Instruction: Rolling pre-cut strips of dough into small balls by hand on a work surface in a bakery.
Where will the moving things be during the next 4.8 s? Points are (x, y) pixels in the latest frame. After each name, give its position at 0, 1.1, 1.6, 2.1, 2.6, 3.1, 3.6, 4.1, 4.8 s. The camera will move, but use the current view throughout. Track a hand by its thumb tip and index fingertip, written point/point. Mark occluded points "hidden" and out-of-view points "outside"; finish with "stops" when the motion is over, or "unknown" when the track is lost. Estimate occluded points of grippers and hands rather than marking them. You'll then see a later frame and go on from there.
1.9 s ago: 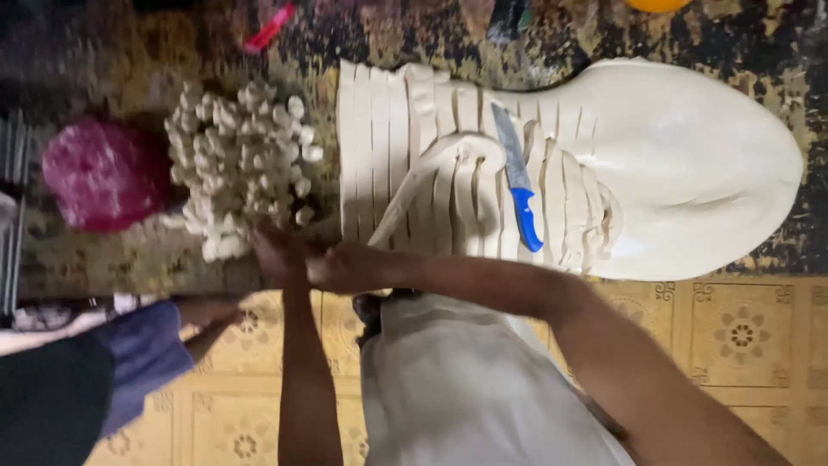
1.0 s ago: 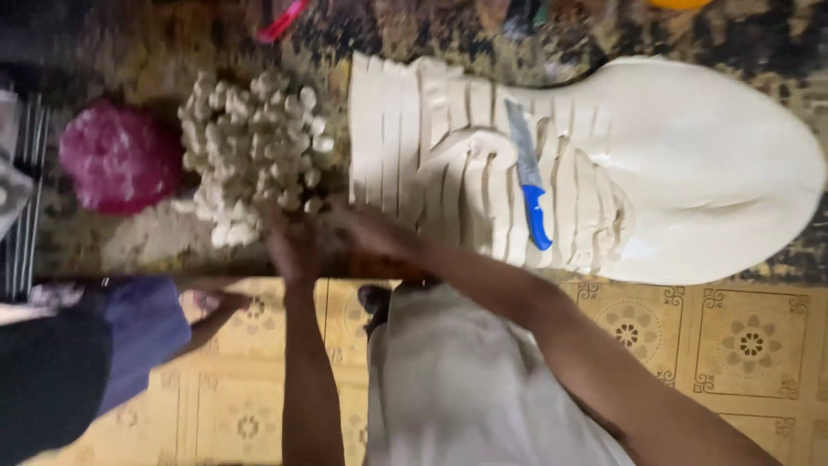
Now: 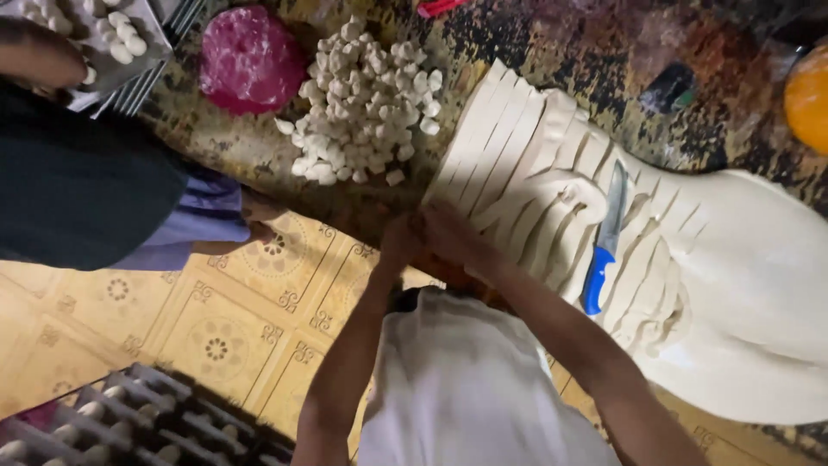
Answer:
long dough strip: (524, 189) (526, 189) (529, 191) (548, 189) (535, 199) (544, 196) (560, 203) (534, 219) (529, 220)
left hand: (427, 232)/(418, 231) (400, 174)/(400, 204) (428, 208)/(421, 229) (421, 190)/(417, 182) (414, 185)/(412, 204) (438, 214)/(432, 229) (436, 205)/(414, 177) (425, 194)/(417, 216) (430, 207)/(420, 226)
right hand: (416, 234)/(416, 213) (412, 238)/(409, 227) (433, 242)/(431, 213) (442, 197)/(437, 197) (420, 249)/(432, 245) (447, 245)/(449, 216) (450, 182)/(433, 206) (438, 246)/(437, 244) (440, 239)/(439, 233)

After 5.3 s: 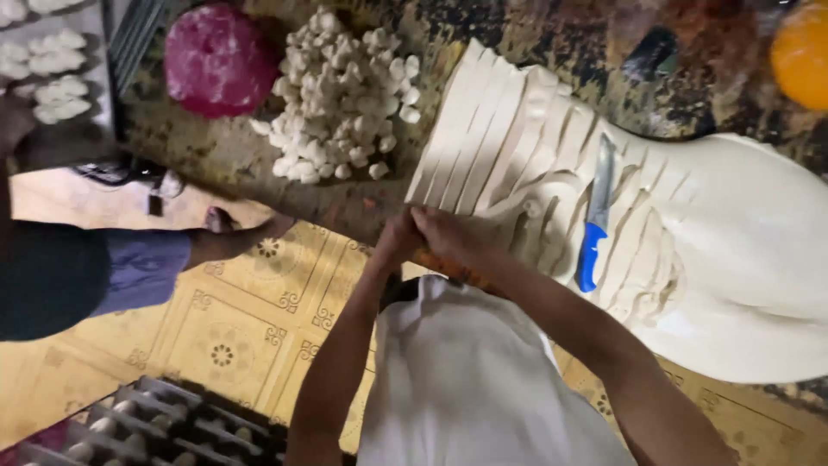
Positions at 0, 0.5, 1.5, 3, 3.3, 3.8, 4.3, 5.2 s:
long dough strip: (517, 198) (512, 200) (527, 201) (457, 271) (483, 233) (463, 257) (421, 268) (419, 260)
left hand: (415, 215)/(412, 210) (381, 175)/(375, 180) (409, 192)/(391, 171) (381, 181)/(351, 163) (422, 219)/(416, 224) (384, 183)/(361, 165) (411, 211)/(405, 230) (408, 204)/(405, 222)
right hand: (425, 232)/(415, 212) (397, 245)/(397, 234) (403, 242)/(405, 208) (383, 210)/(391, 214) (422, 239)/(421, 218) (410, 218)/(409, 200) (406, 250)/(417, 235) (422, 240)/(426, 233)

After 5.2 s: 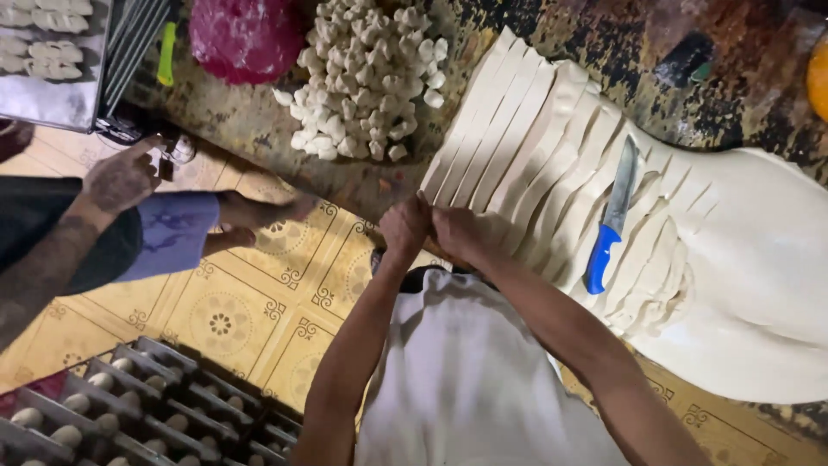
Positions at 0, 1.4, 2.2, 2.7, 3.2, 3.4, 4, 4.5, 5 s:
long dough strip: (427, 252) hidden (430, 205) hidden hidden hidden hidden hidden hidden
left hand: (420, 195)/(415, 214) (435, 230)/(426, 209) (411, 151)/(399, 138) (430, 192)/(426, 212) (429, 193)/(416, 176) (431, 209)/(424, 205) (432, 190)/(420, 197) (444, 188)/(435, 195) (437, 215)/(435, 223)
right hand: (432, 232)/(435, 226) (426, 229)/(425, 203) (421, 215)/(412, 206) (450, 220)/(454, 212) (465, 233)/(461, 196) (467, 239)/(466, 212) (494, 204)/(473, 230) (436, 240)/(430, 229) (436, 235)/(442, 222)

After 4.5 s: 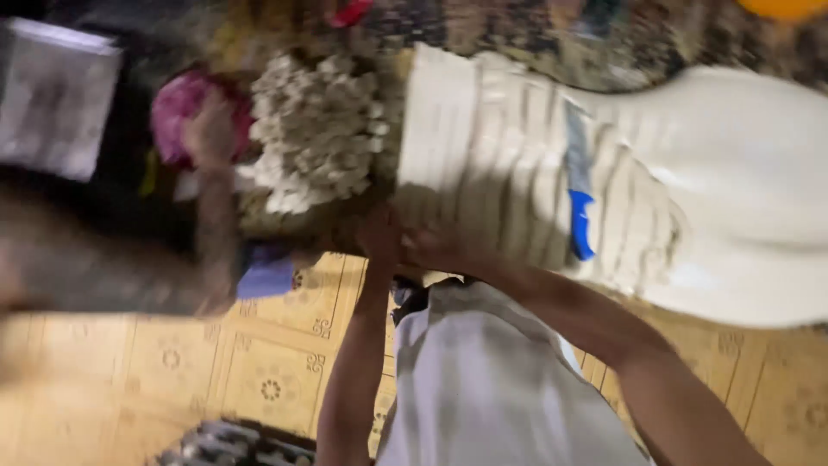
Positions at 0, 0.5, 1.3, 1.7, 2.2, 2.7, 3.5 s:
blue-handled knife: (578, 181) (578, 181) (578, 181) (578, 172) (623, 178) stops
long dough strip: hidden hidden (481, 156) (481, 156) (475, 150) (477, 135) (390, 199)
left hand: (393, 204)/(390, 212) (400, 229)/(403, 237) (413, 239)/(411, 235) (469, 212)/(463, 223) (496, 49)/(493, 25) (483, 92)/(485, 75) (351, 245)/(332, 219)
right hand: (399, 254)/(393, 246) (394, 250)/(399, 236) (415, 238)/(423, 226) (558, 210)/(583, 183) (631, 161)/(647, 137) (521, 68)/(495, 47) (395, 206)/(392, 215)

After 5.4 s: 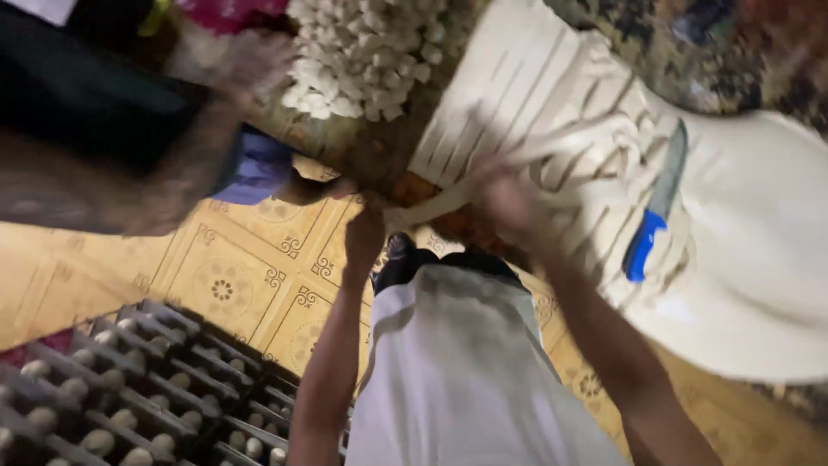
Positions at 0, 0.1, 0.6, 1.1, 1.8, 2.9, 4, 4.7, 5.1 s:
long dough strip: (530, 153) (549, 146) (539, 155) (541, 154) (582, 144) (573, 142) (545, 156) (576, 145) (598, 142)
left hand: (375, 217)/(376, 218) (386, 222)/(383, 233) (377, 192)/(381, 215) (396, 232)/(387, 216) (371, 186)/(354, 164) (398, 219)/(398, 221) (387, 194)/(387, 214) (393, 200)/(396, 222) (379, 153)/(387, 167)
right hand: (498, 190)/(480, 155) (389, 233)/(384, 195) (392, 243)/(400, 232) (390, 240)/(386, 219) (393, 195)/(390, 198) (396, 223)/(391, 198) (394, 227)/(400, 218) (400, 219)/(404, 212) (414, 211)/(417, 218)

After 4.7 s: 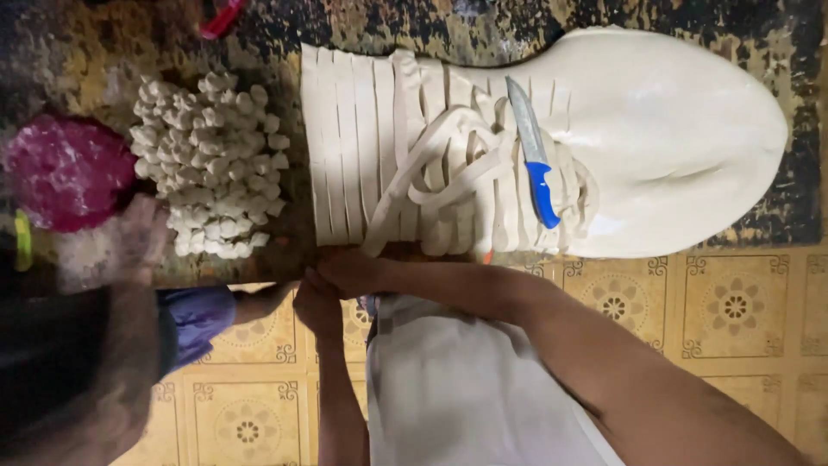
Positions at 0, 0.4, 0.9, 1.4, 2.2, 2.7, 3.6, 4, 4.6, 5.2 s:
long dough strip: (431, 140) (424, 139) (424, 139) (425, 140) (424, 145) (419, 151) (412, 160) (425, 142) (423, 144) (425, 150)
left hand: (308, 274)/(325, 290) (265, 246)/(282, 252) (329, 273)/(323, 263) (287, 254)/(302, 270) (288, 252)/(300, 257) (327, 262)/(326, 261) (318, 261)/(322, 271) (277, 250)/(254, 242) (275, 240)/(282, 252) (312, 252)/(328, 269)
right hand: (321, 288)/(323, 279) (306, 287)/(319, 287) (328, 280)/(308, 255) (326, 309)/(329, 298) (324, 294)/(310, 287) (335, 279)/(321, 260) (325, 281)/(318, 268) (290, 237)/(302, 252) (329, 295)/(327, 290) (333, 272)/(337, 266)

